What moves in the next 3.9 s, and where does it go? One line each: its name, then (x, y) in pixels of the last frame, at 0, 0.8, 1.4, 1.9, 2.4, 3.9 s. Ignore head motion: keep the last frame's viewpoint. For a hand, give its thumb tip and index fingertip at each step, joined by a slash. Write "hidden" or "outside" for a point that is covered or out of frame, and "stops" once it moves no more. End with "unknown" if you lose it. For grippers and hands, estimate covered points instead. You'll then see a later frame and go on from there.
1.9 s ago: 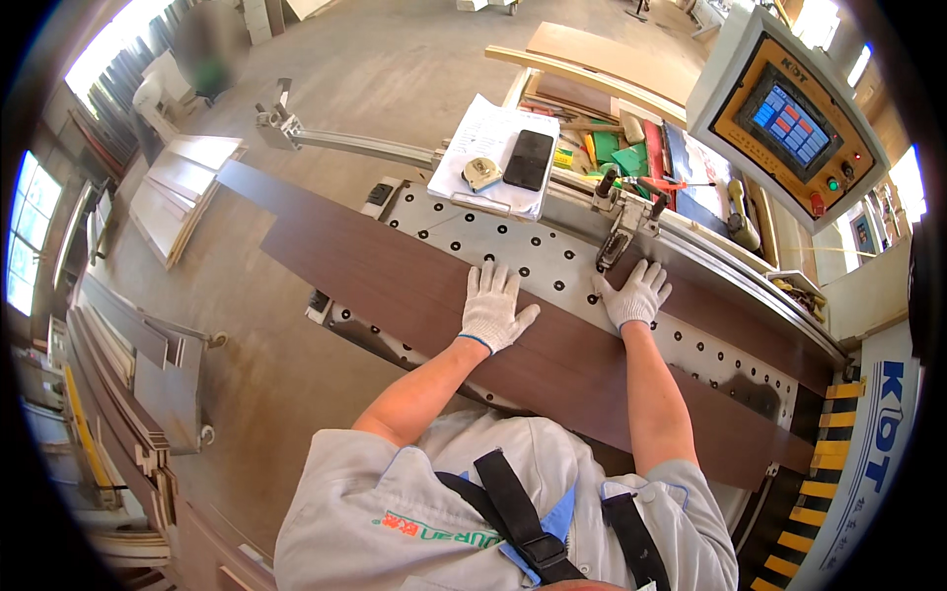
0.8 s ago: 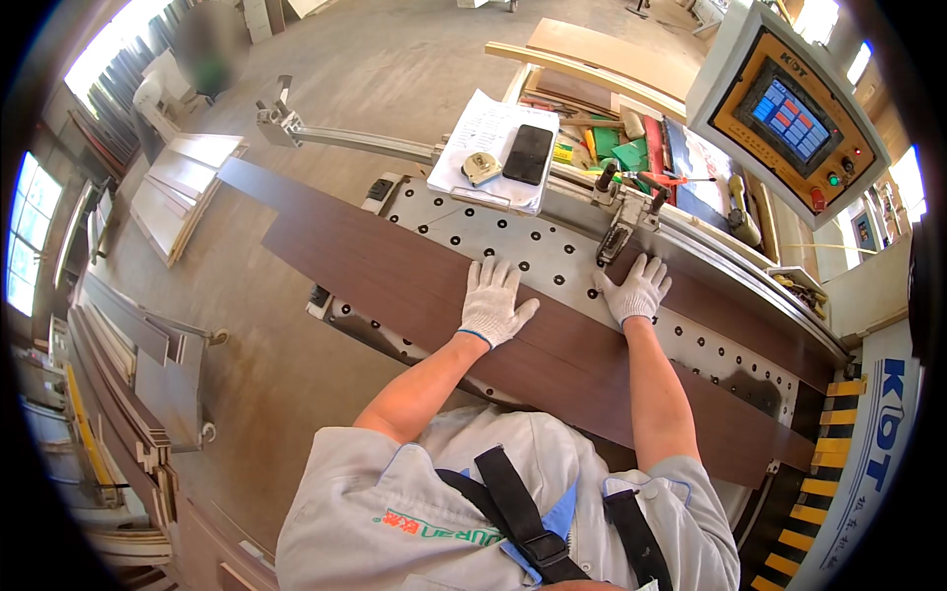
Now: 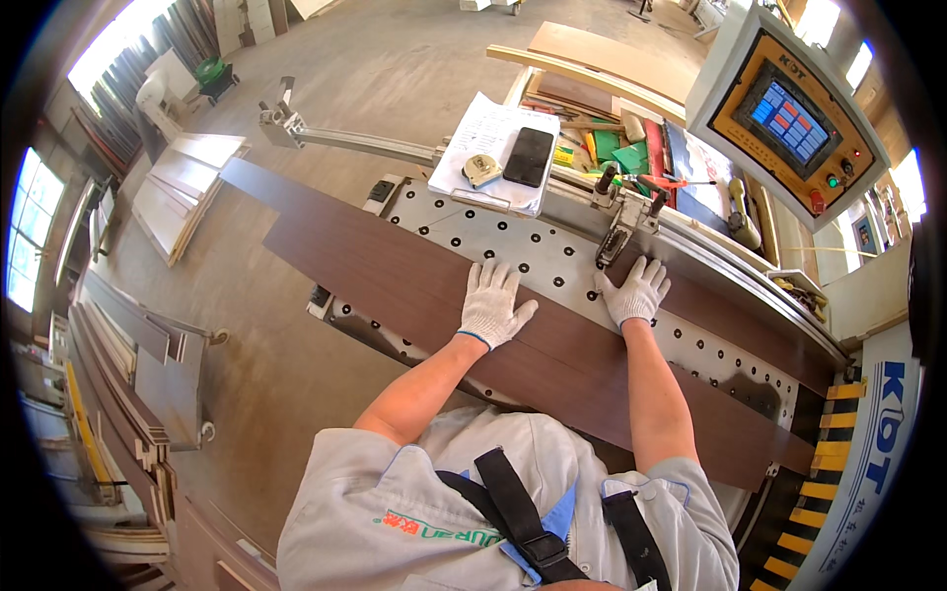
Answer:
dark brown wood strip: (732, 312) (732, 312) (732, 312) (726, 315) (716, 305) (692, 244)
left hand: (532, 305)/(514, 272) (526, 299)/(510, 271) (540, 331)/(525, 310) (564, 312)/(550, 292) (620, 319)/(607, 295) (673, 239)/(668, 197)
right hand: (600, 276)/(647, 257) (599, 273)/(640, 253) (593, 271)/(620, 249) (589, 285)/(619, 254) (672, 329)/(673, 287) (758, 399)/(866, 372)

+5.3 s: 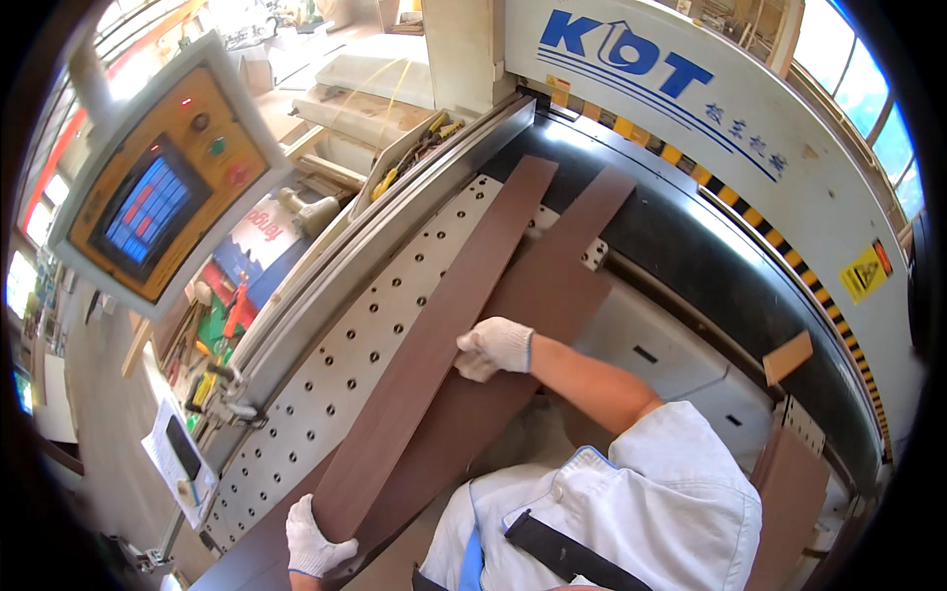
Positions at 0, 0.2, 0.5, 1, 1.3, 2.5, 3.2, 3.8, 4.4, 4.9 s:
dark brown wood strip: (432, 340) (453, 299) (463, 290) (467, 294) (465, 285) (409, 276) stops
dark brown wood strip: hidden hidden hidden hidden (564, 125) (500, 219) (456, 282) (407, 322) (402, 329) (394, 337)
left hand: (352, 542)/(310, 500) (356, 524)/(315, 482) (329, 517)/(286, 476) (324, 494)/(281, 455) (327, 480)/(290, 437) (346, 415)/(328, 413) (351, 433)/(335, 435) (336, 406)/(303, 405) (365, 417)/(305, 408) (355, 419)/(316, 417)
right hand: (468, 344)/(463, 348) (542, 204)/(543, 208) (565, 135)/(569, 128) (558, 118)/(569, 112) (572, 131)/(582, 123) (460, 314)/(425, 278) (398, 392)/(367, 354) (384, 405)/(350, 369) (374, 417)/(340, 384) (368, 424)/(335, 390)

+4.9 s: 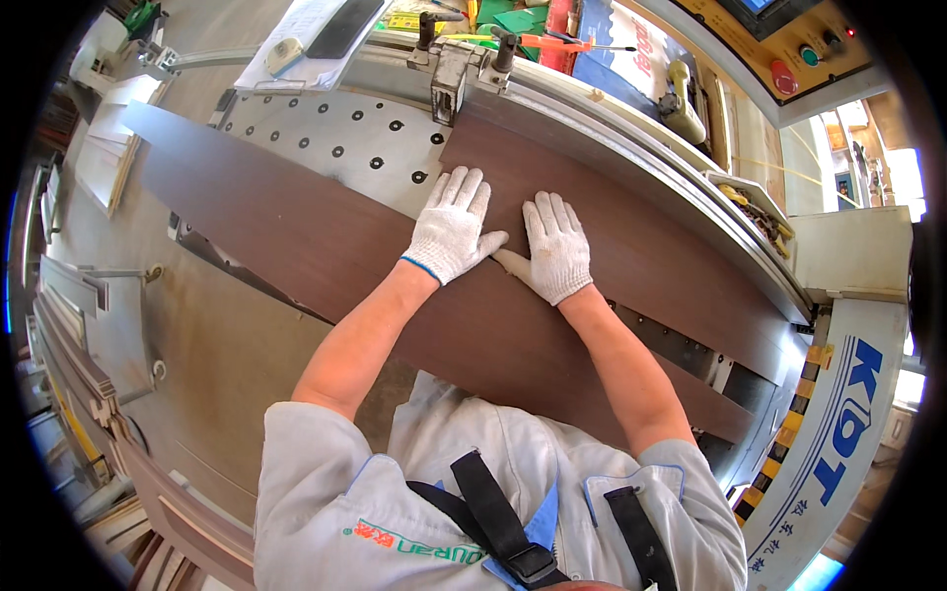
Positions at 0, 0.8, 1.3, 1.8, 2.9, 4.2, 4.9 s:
dark brown wood strip: (618, 266) (619, 264) (616, 262) (618, 262) (624, 268) (675, 269) (636, 266)
left hand: (499, 234)/(482, 184) (493, 233)/(478, 182) (451, 192)/(424, 144) (451, 190)/(421, 143) (453, 224)/(461, 176) (726, 50)/outside (602, 270)/(607, 218)
right hand: (501, 253)/(531, 204) (496, 251)/(525, 202) (494, 250)/(522, 203) (498, 251)/(525, 200) (539, 266)/(572, 214) (682, 298)/(709, 289) (690, 299)/(709, 296)

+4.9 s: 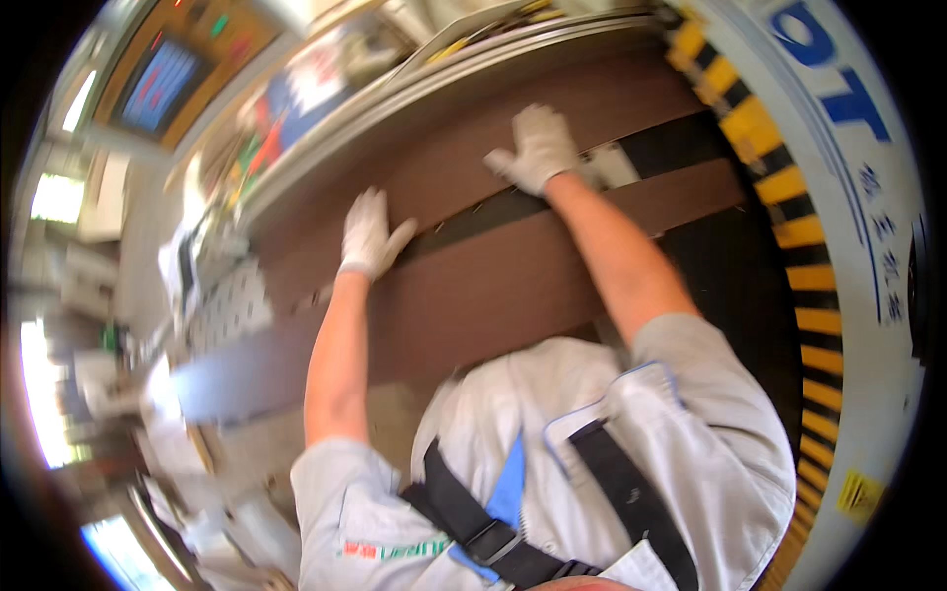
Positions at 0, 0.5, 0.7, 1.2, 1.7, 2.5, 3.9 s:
left hand: (407, 222)/(376, 191) (350, 357)/(313, 349) (314, 380)/(297, 375) (318, 388)/(303, 374) stops
right hand: (497, 155)/(523, 128) (513, 142)/(536, 103) (515, 135)/(542, 100) (407, 182)/(433, 140) (414, 176)/(440, 136) (417, 175)/(442, 135) unknown

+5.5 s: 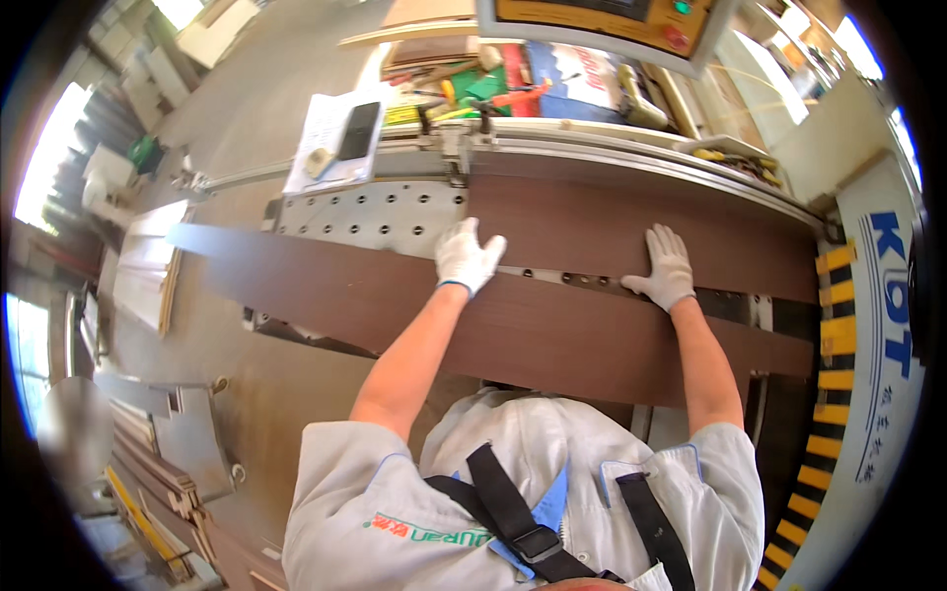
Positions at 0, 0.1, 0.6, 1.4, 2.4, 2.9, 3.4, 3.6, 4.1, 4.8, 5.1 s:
dark brown wood strip: (651, 214) (651, 214) (651, 214) (651, 214) (638, 253) (540, 328) hidden hidden hidden hidden hidden
dark brown wood strip: (648, 256) (647, 259) (658, 263) (652, 249) (652, 229) (534, 302) (266, 388) (206, 400) (191, 393) (137, 395) (133, 394)
left hand: (502, 238)/(475, 220) (497, 231)/(467, 219) (473, 221)/(457, 217) (485, 220)/(462, 205) (577, 279)/(575, 286) (490, 310)/(476, 288) (240, 391)/(238, 378) (212, 403)/(215, 383) (182, 393)/(199, 387) (157, 394)/(161, 402) (160, 397)/(165, 405)
right hand: (630, 282)/(654, 231) (628, 281)/(651, 232) (637, 296)/(643, 244) (636, 274)/(641, 218) (665, 264)/(642, 208) (566, 336)/(514, 279) (485, 351)/(413, 299) (344, 388)/(276, 350) (293, 359)/(307, 349) (168, 386)/(175, 383) (169, 392)/(177, 382)

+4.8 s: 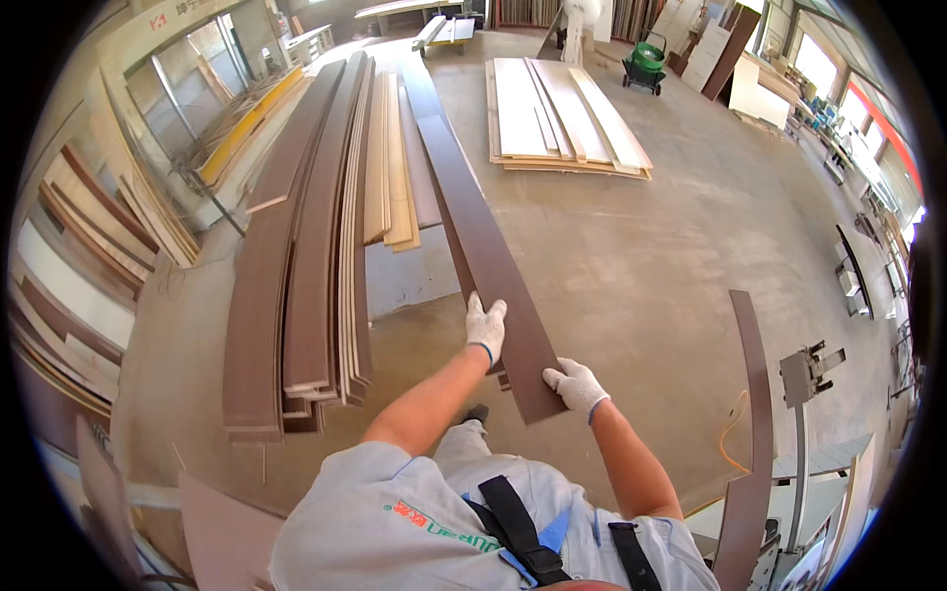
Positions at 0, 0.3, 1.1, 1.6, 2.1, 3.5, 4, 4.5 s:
dark brown wood strip: (476, 236) (456, 196) (457, 195) (466, 202) hidden hidden hidden hidden
left hand: (501, 300)/(476, 289) (474, 268)/(456, 268) (469, 248)/(455, 250) (466, 238)/(454, 240) (666, 487)/(686, 463) (726, 459)/(702, 445) (751, 485)/(736, 480) (761, 489)/(760, 473)
right hand: (545, 368)/(543, 362) (509, 325)/(524, 330) (513, 318)/(529, 317) (529, 344)/(537, 349) (593, 570)/(586, 567) unknown

